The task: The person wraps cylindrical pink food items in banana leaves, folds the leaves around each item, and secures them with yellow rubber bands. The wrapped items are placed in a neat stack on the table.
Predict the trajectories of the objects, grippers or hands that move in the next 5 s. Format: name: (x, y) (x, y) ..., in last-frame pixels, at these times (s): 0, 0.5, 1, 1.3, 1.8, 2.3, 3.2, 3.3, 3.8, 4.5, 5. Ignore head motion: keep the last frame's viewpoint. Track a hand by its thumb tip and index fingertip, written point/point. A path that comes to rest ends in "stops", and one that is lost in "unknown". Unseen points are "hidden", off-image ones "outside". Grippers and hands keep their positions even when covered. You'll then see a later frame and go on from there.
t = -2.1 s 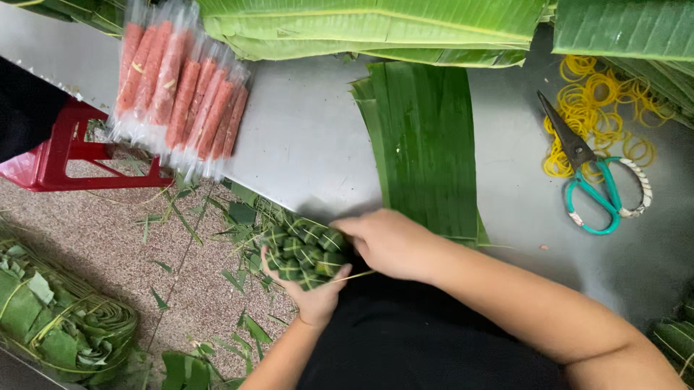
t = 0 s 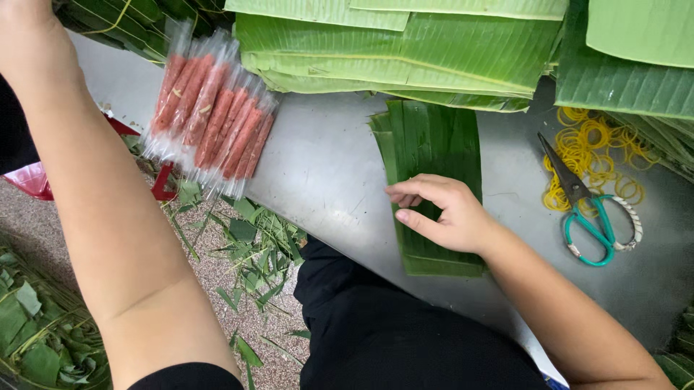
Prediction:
bright green banana leaf sheet: (320, 11) (320, 11) (327, 29) (343, 87) (399, 167) (402, 171) (282, 163) (327, 185) (388, 180) (422, 253) (432, 287)
dark green banana leaf wrapper: (437, 179) (437, 179) (437, 179) (437, 179) hidden hidden (440, 188) (443, 196) (449, 190) (454, 166) (454, 166)
left hand: outside (140, 66)/(83, 45) (373, 196)/(384, 184) (358, 170)/(381, 144) (364, 182)/(376, 163) (389, 202)/(391, 182) (312, 186)/(328, 171) (346, 195)/(374, 211) (399, 201)/(398, 193) (383, 209)/(422, 220) (433, 291)/(427, 282)
right hand: (399, 216)/(388, 192) (429, 67)/(426, 54) (421, 12)/(425, 10) (433, 165)/(435, 160) (434, 225)/(423, 228) (421, 240)/(419, 222) (433, 253)/(434, 226) (471, 241)/(472, 220) (456, 248)/(483, 200) (423, 319)/(414, 274) (430, 256)/(462, 263)

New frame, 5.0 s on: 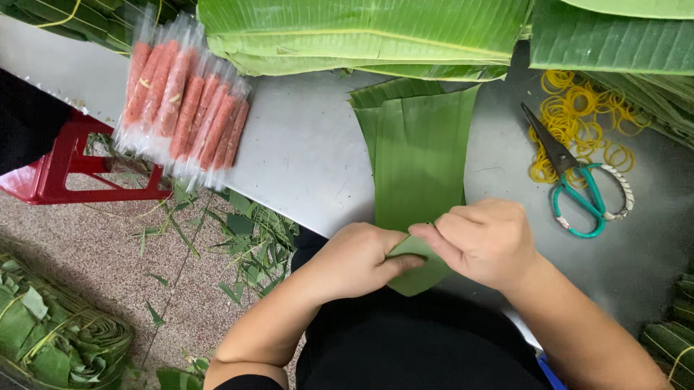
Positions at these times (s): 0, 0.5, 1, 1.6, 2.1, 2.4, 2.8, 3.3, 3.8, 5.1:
bright green banana leaf sheet: (415, 263) (415, 182) (422, 184) (422, 187) (425, 177) (422, 181) (414, 170) (410, 203) (411, 201) hidden
dark green banana leaf wrapper: (421, 163) (421, 163) (421, 163) (421, 163) (421, 163) (421, 163) (430, 151) (431, 166) (427, 180) (419, 107)
pink meat stick in plastic: hidden hidden (386, 202) (412, 212) hidden hidden hidden hidden hidden hidden
left hand: (418, 268)/(412, 259) (182, 99)/(158, 77) (376, 209)/(379, 189) (391, 211)/(382, 212) (421, 201)/(419, 190) (410, 218)/(409, 198) (417, 255)/(406, 242) (406, 226)/(412, 213) (409, 230)/(404, 211) (405, 125)/(408, 79)
right hand: (411, 232)/(443, 237) (411, 228)/(389, 204) (436, 223)/(419, 192) (432, 218)/(446, 218) (432, 208)/(433, 191) (433, 215)/(433, 190) (436, 194)/(427, 168) (434, 235)/(428, 213) (429, 229)/(429, 203) (422, 129)/(429, 85)

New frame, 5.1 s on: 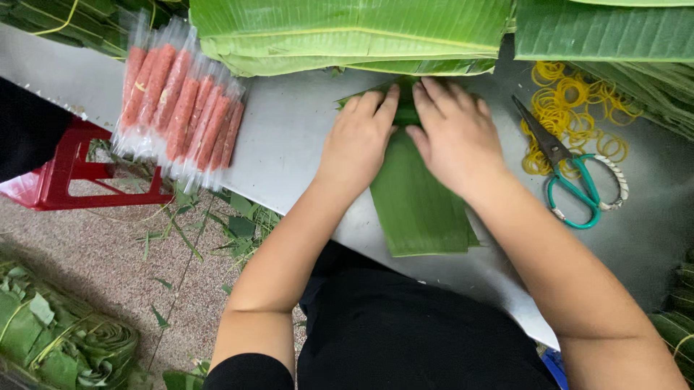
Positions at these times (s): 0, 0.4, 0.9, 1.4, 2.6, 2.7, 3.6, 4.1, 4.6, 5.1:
dark green banana leaf wrapper: (403, 110) (411, 191) (413, 227) (407, 241) (427, 258) (431, 255) (416, 245) (391, 223) (392, 197) (370, 198)
yellow rubber band: hidden hidden hidden hidden hidden hidden hidden (423, 206) (392, 201) (402, 222)
left hand: (395, 129)/(396, 83) (402, 199)/(413, 166) (404, 244)/(410, 172) (410, 252)/(419, 197) (416, 296)/(430, 214) (418, 288)/(432, 208) (411, 292)/(413, 203) (369, 263)/(412, 180) (400, 237)/(377, 154) (400, 220)/(337, 154)
right hand: (412, 132)/(416, 89) (422, 193)/(413, 151) (415, 269)/(416, 203) (404, 270)/(400, 221) (428, 217)/(418, 215) (438, 217)/(426, 214) (574, 141)/(580, 139) (433, 211)/(434, 210) (412, 252)/(420, 253) (514, 222)/(454, 240)

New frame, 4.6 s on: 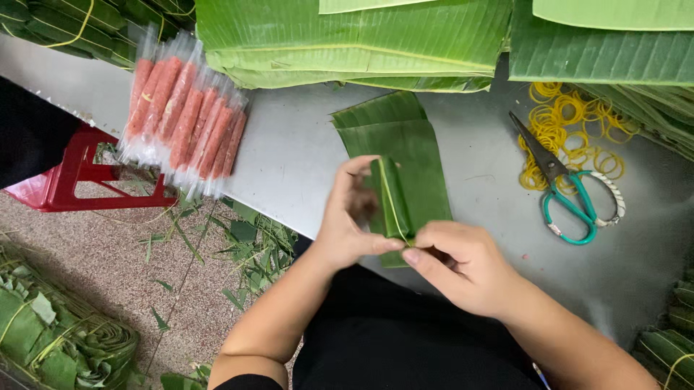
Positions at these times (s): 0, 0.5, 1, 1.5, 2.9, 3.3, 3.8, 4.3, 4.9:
dark green banana leaf wrapper: (391, 202) (370, 203) (380, 250) (401, 237) hidden (274, 137) stops
yellow rubber band: (393, 206) (401, 228) (414, 225) (389, 237) hidden (274, 138) stops
pale green banana leaf sheet: (369, 5) (369, 5) (369, 5) (369, 5) (328, 109) (128, 158) (355, 154) (359, 127) (330, 213)
left hand: (399, 242)/(377, 159) (399, 225)/(337, 158) (418, 276)/(350, 214) (409, 301)/(410, 190) (311, 171)/(324, 140) (199, 148)/(211, 141) (358, 185)/(372, 168) (333, 158)/(362, 146) (337, 173)/(356, 161)
right hand: (412, 257)/(420, 259) (514, 231)/(453, 247) (408, 245)/(395, 190) (422, 231)/(400, 210) (448, 139)/(441, 116) (477, 144)/(472, 132) (424, 180)/(422, 179) (404, 199)/(411, 172) (435, 202)/(407, 183)

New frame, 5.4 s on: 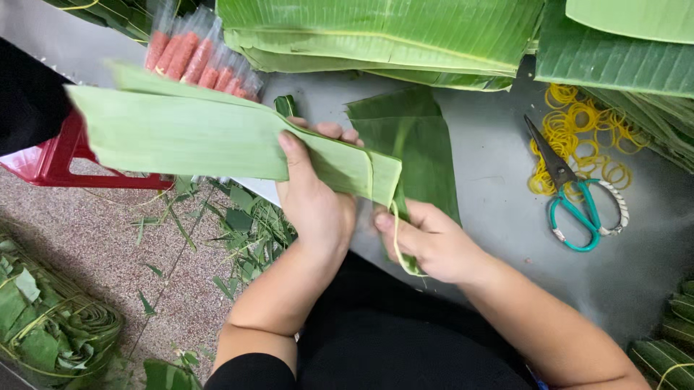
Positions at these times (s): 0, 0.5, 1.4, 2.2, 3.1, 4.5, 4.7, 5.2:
pale green banana leaf sheet: (233, 135) (69, 227) (406, 283) (411, 177) (409, 181) (418, 167) (415, 172) (415, 166)
dark green banana leaf wrapper: (418, 168) (418, 168) (418, 168) (418, 168) (418, 168) (418, 168) (418, 168) (423, 186)
pink meat stick in plastic: hidden hidden hidden hidden (337, 198) hidden hidden (384, 184)
left hand: (271, 135)/(289, 125) (45, 214)/(64, 189) (420, 262)/(423, 251) (355, 242)/(357, 233) (352, 207)/(348, 177) (404, 215)/(403, 198) (399, 216)/(398, 197) (400, 263)/(410, 245)
right hand: (393, 219)/(392, 227) (394, 231)/(381, 215) (423, 235)/(444, 231) (402, 234)/(387, 215) (409, 235)/(402, 193) (424, 218)/(421, 195) (423, 214)/(421, 192) (423, 204)/(418, 177)

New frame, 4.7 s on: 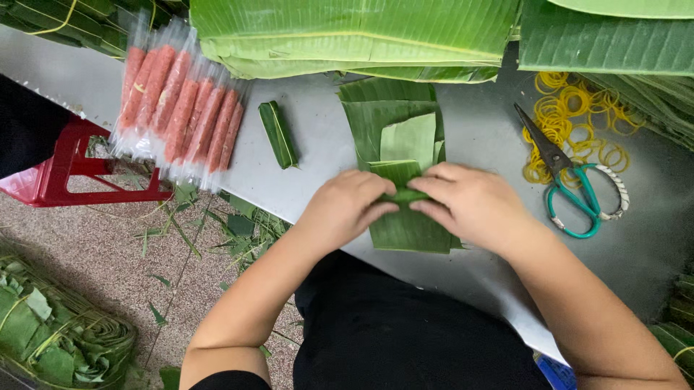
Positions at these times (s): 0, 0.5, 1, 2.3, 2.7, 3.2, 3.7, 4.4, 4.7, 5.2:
dark green banana leaf wrapper: (399, 175) (400, 183) (404, 177) (399, 140) (394, 129) (389, 199) (412, 217) (420, 236) (419, 233) (424, 232)
left hand: (393, 210)/(390, 191) (396, 258)/(405, 239) (400, 194)/(394, 186) (396, 161)/(391, 133) (392, 150)/(386, 106) (409, 210)/(407, 181) (401, 259)/(406, 161) (407, 241)/(433, 208) (405, 233)/(435, 210) (417, 264)/(431, 188)
right hand: (417, 207)/(414, 185) (416, 196)/(409, 170) (422, 198)/(433, 181) (415, 163)/(409, 140) (407, 152)/(407, 120) (419, 203)/(414, 157) (406, 247)/(407, 185) (412, 239)/(406, 224) (405, 249)/(404, 219) (441, 201)/(429, 190)

